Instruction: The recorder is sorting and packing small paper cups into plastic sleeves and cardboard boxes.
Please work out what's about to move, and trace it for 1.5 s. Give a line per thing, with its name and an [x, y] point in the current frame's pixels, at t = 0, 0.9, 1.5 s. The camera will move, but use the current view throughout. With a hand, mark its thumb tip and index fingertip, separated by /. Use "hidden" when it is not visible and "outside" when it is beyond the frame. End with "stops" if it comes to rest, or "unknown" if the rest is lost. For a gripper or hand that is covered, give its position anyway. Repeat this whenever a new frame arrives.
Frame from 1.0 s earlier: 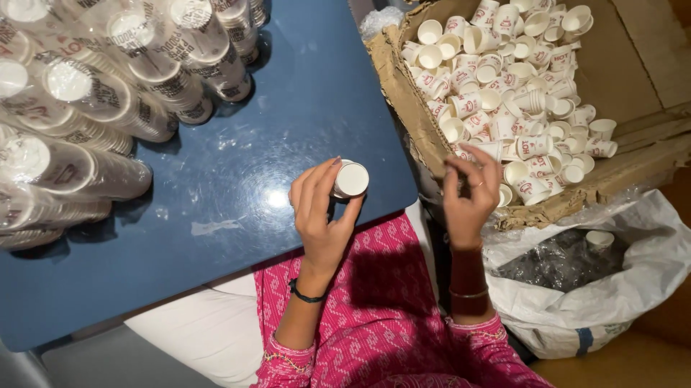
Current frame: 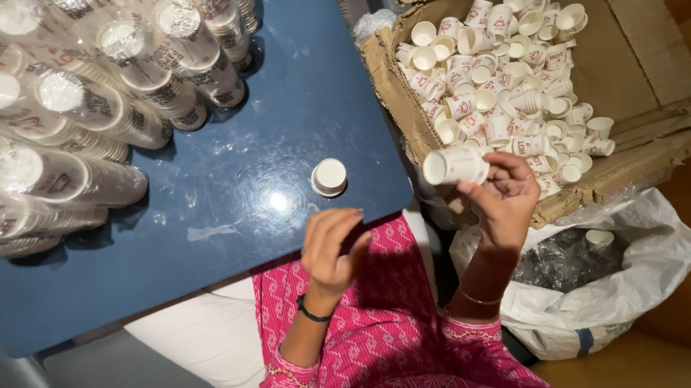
short stack of upside-down paper cups: [329, 177] [323, 173] [319, 194]
white paper cup with red print: [456, 166] [291, 217] [320, 177]
left hand: [375, 231]/[356, 214] [309, 229]/[263, 210] [337, 189]/[305, 166]
right hand: [464, 183]/[488, 154] [317, 189]/[324, 156] [314, 201]/[334, 145]

